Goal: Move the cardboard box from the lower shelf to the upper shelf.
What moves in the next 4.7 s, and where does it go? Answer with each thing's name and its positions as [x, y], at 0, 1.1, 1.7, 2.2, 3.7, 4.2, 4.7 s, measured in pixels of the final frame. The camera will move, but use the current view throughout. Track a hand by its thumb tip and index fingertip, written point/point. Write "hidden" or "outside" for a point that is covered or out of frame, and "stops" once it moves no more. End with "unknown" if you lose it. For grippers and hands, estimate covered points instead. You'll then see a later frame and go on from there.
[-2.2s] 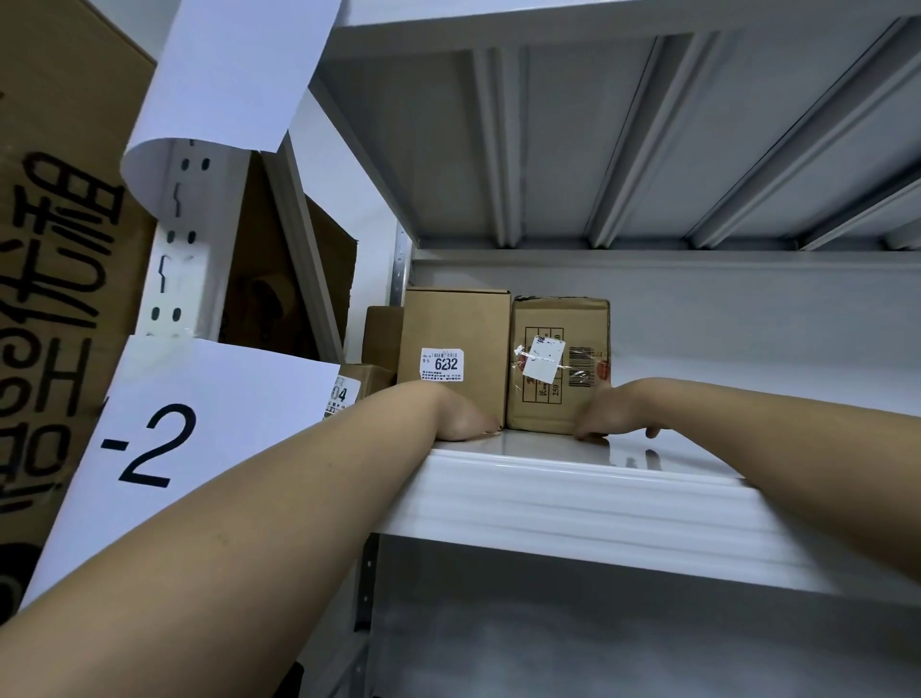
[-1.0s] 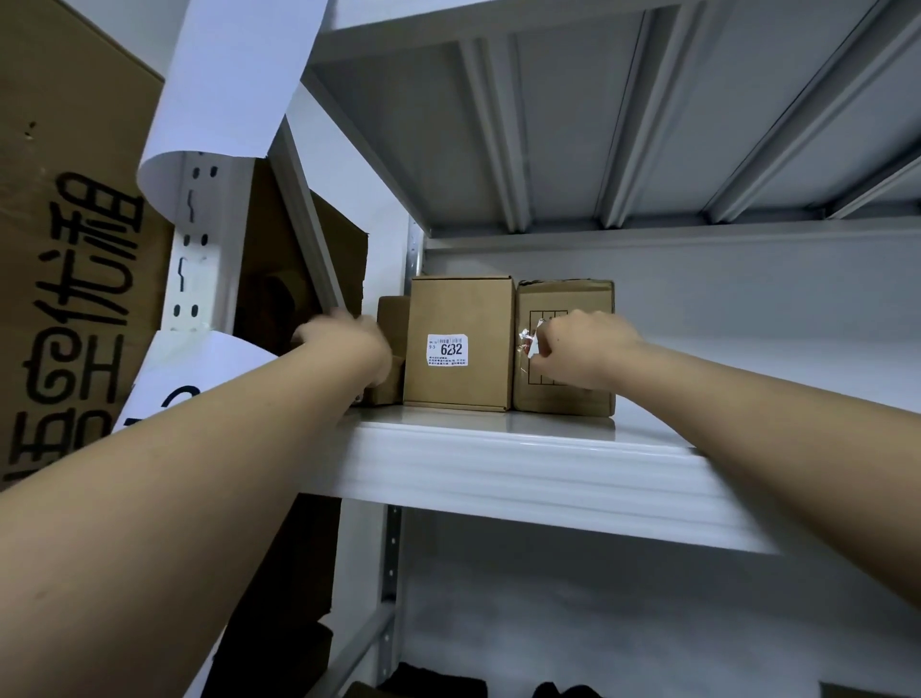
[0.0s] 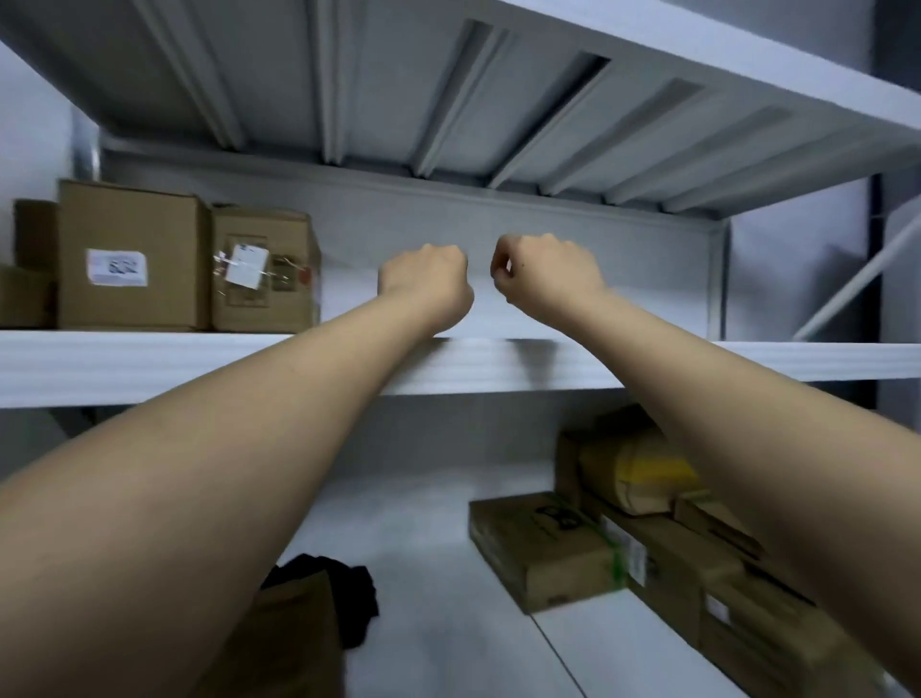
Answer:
small flat cardboard box with white label: [719, 524] [719, 524] [812, 519] [845, 524] [746, 548] [688, 579] [771, 547]
left hand: [442, 274]/[450, 276] [667, 493]/[664, 476] [731, 533]/[688, 511] [780, 526]/[722, 523] [619, 541]/[633, 552] [593, 546]/[550, 515] [576, 450]/[596, 463]
right hand: [514, 260]/[500, 263] [709, 505]/[698, 495] [752, 509]/[763, 488] [779, 515]/[801, 520] [689, 566]/[665, 501] [642, 497]/[597, 508] [697, 486]/[677, 428]

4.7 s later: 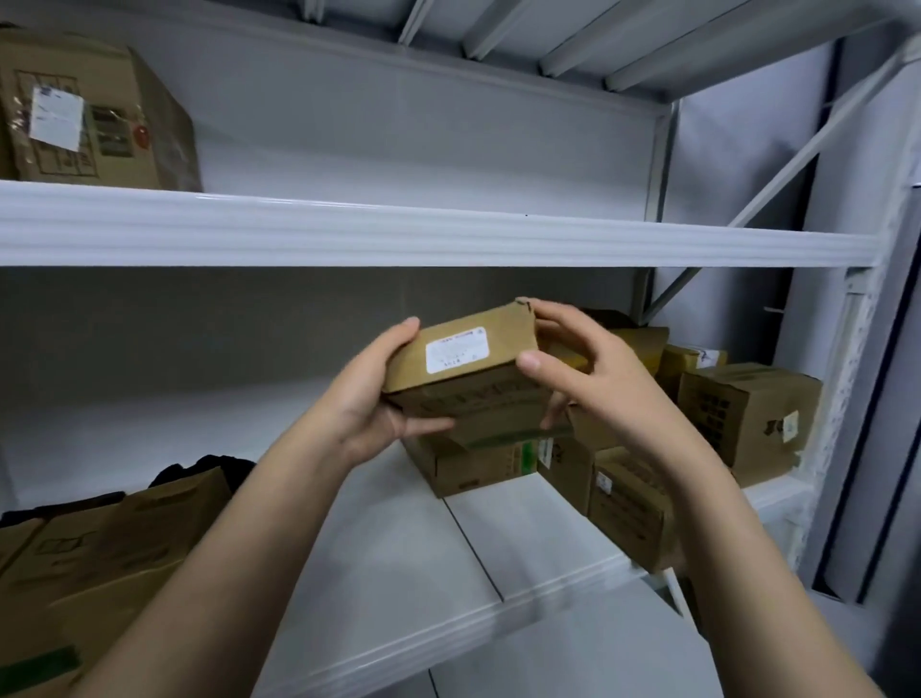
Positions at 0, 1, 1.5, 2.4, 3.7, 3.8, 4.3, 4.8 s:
small flat cardboard box with white label: [468, 374] [472, 82] [312, 140] [73, 163] [60, 189] [57, 190] [72, 190] [18, 167]
left hand: [424, 324]/[449, 339] outside/[462, 22] [215, 23]/[224, 65] outside outside outside outside [68, 25]/outside
right hand: [515, 349]/[515, 294] [539, 14]/outside [285, 38]/[333, 38] [64, 102]/[99, 105] [13, 167]/[88, 131] [24, 175]/[92, 141] outside/[15, 163] [218, 77]/[217, 112]

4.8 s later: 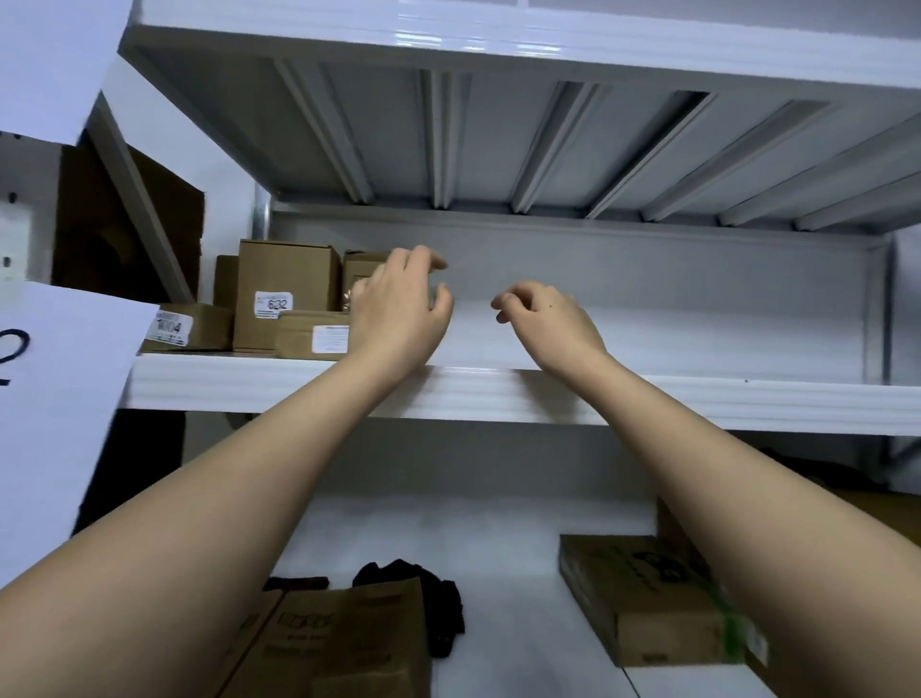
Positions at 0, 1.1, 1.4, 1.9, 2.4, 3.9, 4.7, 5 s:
cardboard box with black cat logo and green stripe: [645, 597] [645, 597] [645, 597] [636, 598] [629, 605] [571, 586] [573, 521] [610, 544]
left hand: [435, 278]/[436, 258] [765, 569]/[750, 511] [699, 603]/[678, 546] [637, 610]/[598, 587] [625, 589]/[608, 615] [556, 541]/[507, 565] [600, 515]/[613, 522] [590, 513]/[612, 530]
right hand: [507, 294]/[495, 311] [813, 539]/[786, 517] [743, 591]/[726, 565] [703, 607]/[720, 590] [696, 589]/[724, 583] [666, 573]/[658, 601] [639, 590]/[675, 531] [652, 604]/[669, 541]

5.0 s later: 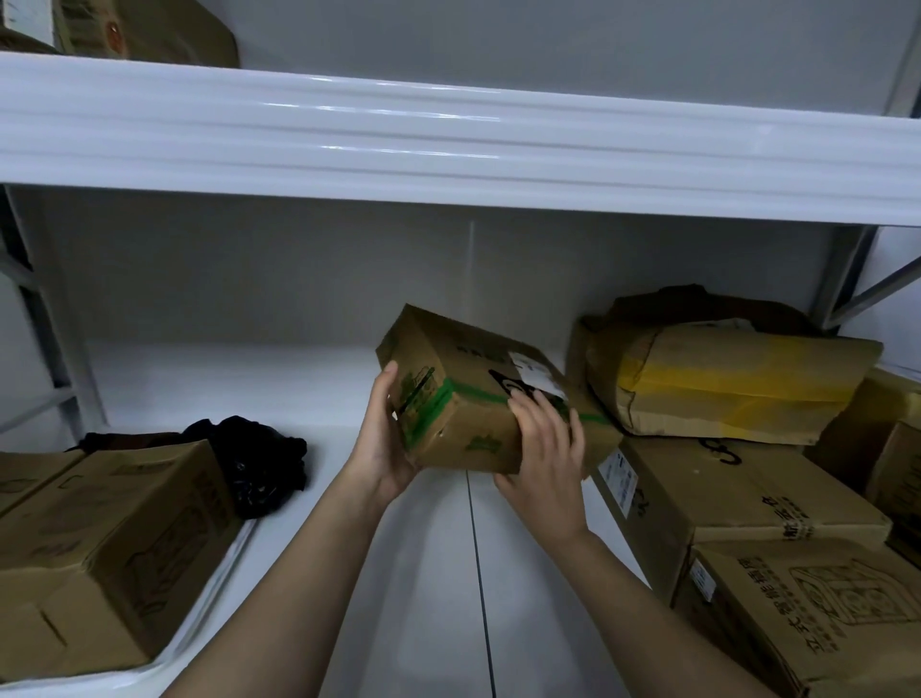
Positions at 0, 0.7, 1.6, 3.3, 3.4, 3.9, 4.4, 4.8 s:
cardboard box with black cat logo and green stripe: [489, 396] [440, 425] [445, 432] hidden hidden hidden outside outside
left hand: [403, 364]/[440, 385] [363, 434]/[391, 443] [337, 430]/[360, 443] unknown
right hand: [485, 465]/[513, 397] [512, 423]/[537, 381] [527, 436]/[539, 409] unknown

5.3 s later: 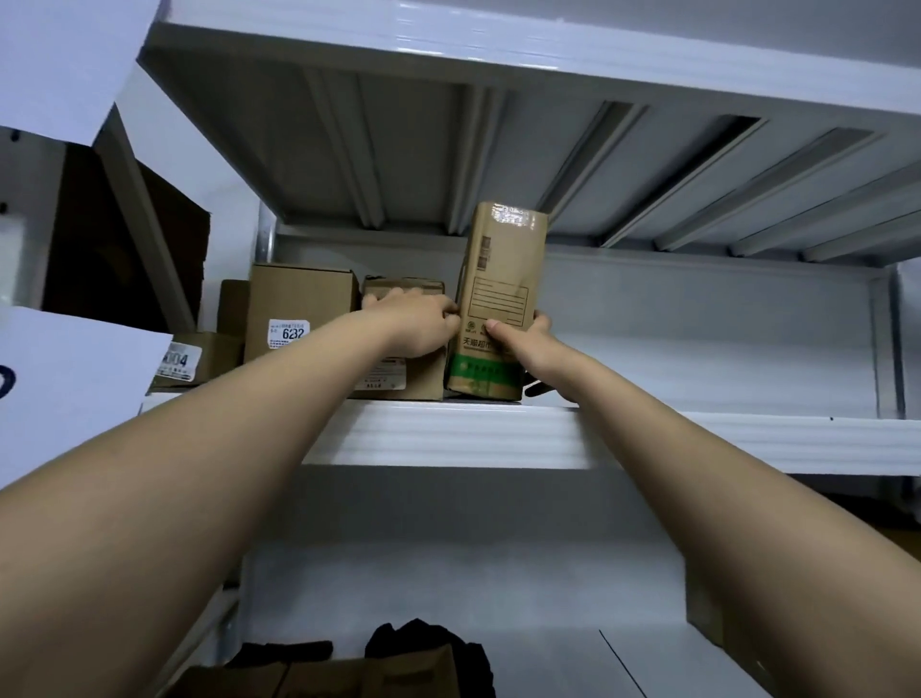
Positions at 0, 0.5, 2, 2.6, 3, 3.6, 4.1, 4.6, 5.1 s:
small flat cardboard box with white label: [389, 374] [389, 374] [386, 379] [387, 377] [429, 374] stops
cardboard box with black cat logo and green stripe: [497, 302] [481, 308] [475, 318] stops
left hand: [459, 312]/[451, 302] [439, 369]/[426, 357] [442, 375]/[425, 359] [462, 324]/[451, 346] [496, 304]/[486, 313] [768, 385]/[749, 381] [912, 538]/[893, 444] outside outside
right hand: [487, 318]/[528, 315] [480, 341]/[504, 332] [501, 385]/[487, 378] [480, 377]/[475, 371] [545, 356]/[534, 362] [855, 389]/[811, 390] outside outside outside

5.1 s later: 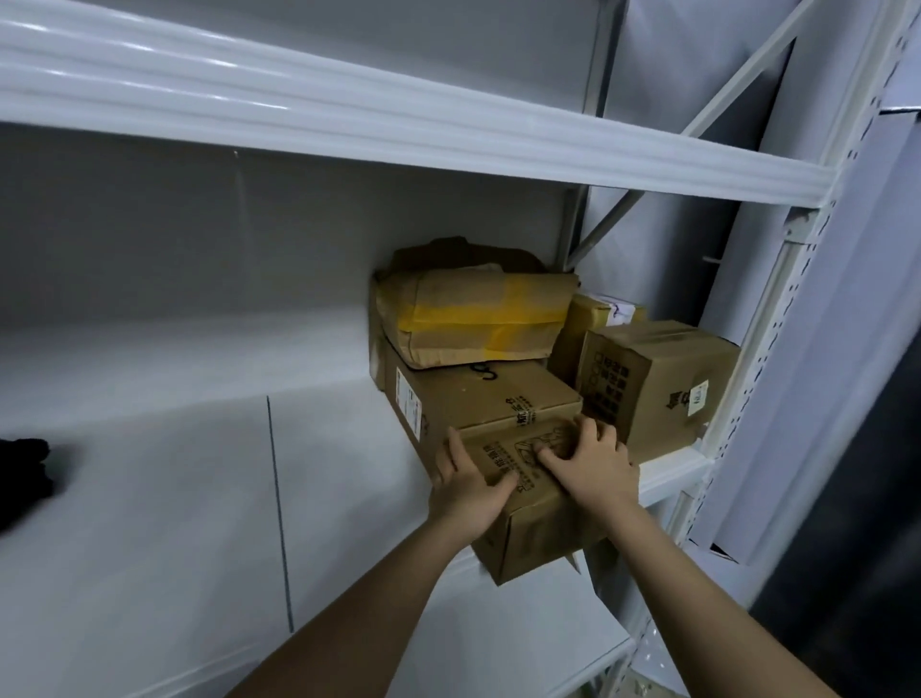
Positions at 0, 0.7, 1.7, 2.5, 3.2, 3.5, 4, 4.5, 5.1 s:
cardboard box printed with black text and checkboxes: [540, 496] [533, 509] [263, 436] [188, 418] [66, 462] outside hidden hidden hidden
left hand: [517, 464]/[453, 419] [488, 475]/[491, 482] [163, 391]/[227, 409] [98, 404]/[151, 414] outside outside unknown
right hand: [536, 441]/[577, 416] [585, 441]/[579, 449] [342, 362]/[365, 400] [307, 382]/[317, 347] [297, 400]/[268, 400] [274, 354]/[297, 306] unknown

